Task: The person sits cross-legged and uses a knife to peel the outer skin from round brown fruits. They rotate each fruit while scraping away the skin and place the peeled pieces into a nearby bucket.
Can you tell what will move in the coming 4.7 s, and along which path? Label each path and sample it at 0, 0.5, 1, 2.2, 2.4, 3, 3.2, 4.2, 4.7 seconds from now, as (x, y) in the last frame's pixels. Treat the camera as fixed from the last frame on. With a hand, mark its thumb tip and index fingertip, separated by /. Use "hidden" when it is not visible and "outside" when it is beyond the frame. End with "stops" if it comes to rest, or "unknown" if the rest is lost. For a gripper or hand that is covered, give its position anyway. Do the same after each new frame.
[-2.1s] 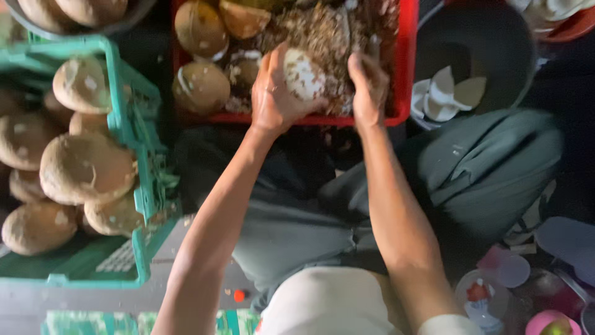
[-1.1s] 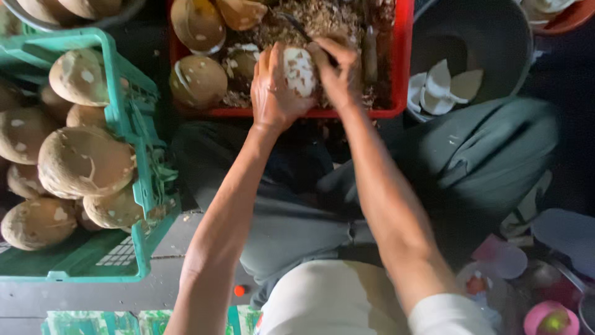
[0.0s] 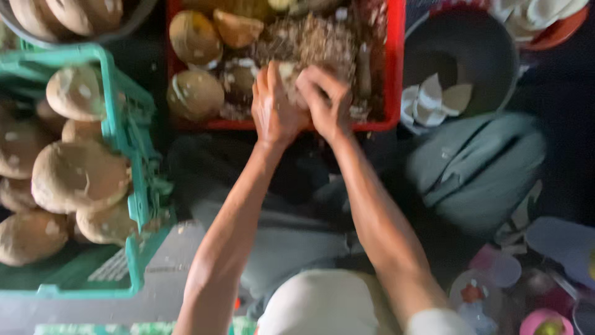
thin dark peeling knife: (292, 49) (284, 52) (299, 50) (322, 60) (326, 61) (320, 51) (315, 50) (289, 44) (360, 34)
left hand: (307, 93)/(274, 57) (309, 101)/(275, 60) (308, 98)/(276, 57) (314, 99)/(279, 59) (312, 97)/(278, 50) (300, 96)/(272, 43) (301, 107)/(259, 46) (293, 90)/(268, 52) (305, 100)/(269, 54)
right hand: (306, 70)/(305, 66) (299, 63)/(298, 60) (304, 68)/(302, 65) (309, 71)/(307, 59) (323, 60)/(322, 56) (325, 61)/(322, 60) (320, 62)/(316, 63) (296, 66)/(293, 63) (360, 51)/(353, 46)

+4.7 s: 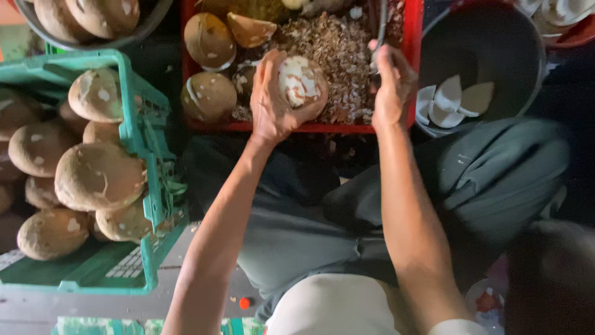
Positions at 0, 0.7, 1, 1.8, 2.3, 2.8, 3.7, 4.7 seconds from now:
partly peeled coconut: (300, 85) (299, 93) (300, 88) (316, 84) (320, 83) (325, 79) (322, 76) (329, 85)
thin dark peeling knife: (381, 33) (338, 51) hidden hidden hidden hidden hidden hidden
large broad-bladed knife: (377, 42) (377, 42) (377, 42) (377, 42) (376, 30) (319, 47) (311, 78) (301, 96)
left hand: (322, 102)/(285, 55) (315, 118)/(293, 61) (325, 107)/(289, 59) (338, 106)/(300, 50) (349, 104)/(293, 49) (353, 113)/(301, 40) (348, 92)/(303, 49) (351, 99)/(314, 56)
right hand: (381, 51)/(373, 46) (344, 68)/(339, 67) (319, 84)/(321, 88) (377, 43)/(394, 30) (398, 28)/(398, 26) (388, 71)/(399, 41) (381, 90)/(388, 78) (370, 97)/(382, 93)

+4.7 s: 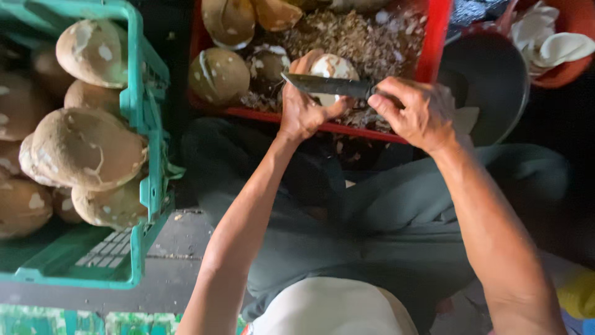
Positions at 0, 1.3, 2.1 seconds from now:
large broad-bladed knife: (342, 87) (338, 114) (337, 112)
left hand: (351, 98)/(321, 48) (339, 107)/(303, 57) (344, 107)/(310, 59)
right hand: (372, 100)/(382, 97) (355, 129)/(367, 127) (362, 123)/(369, 122)

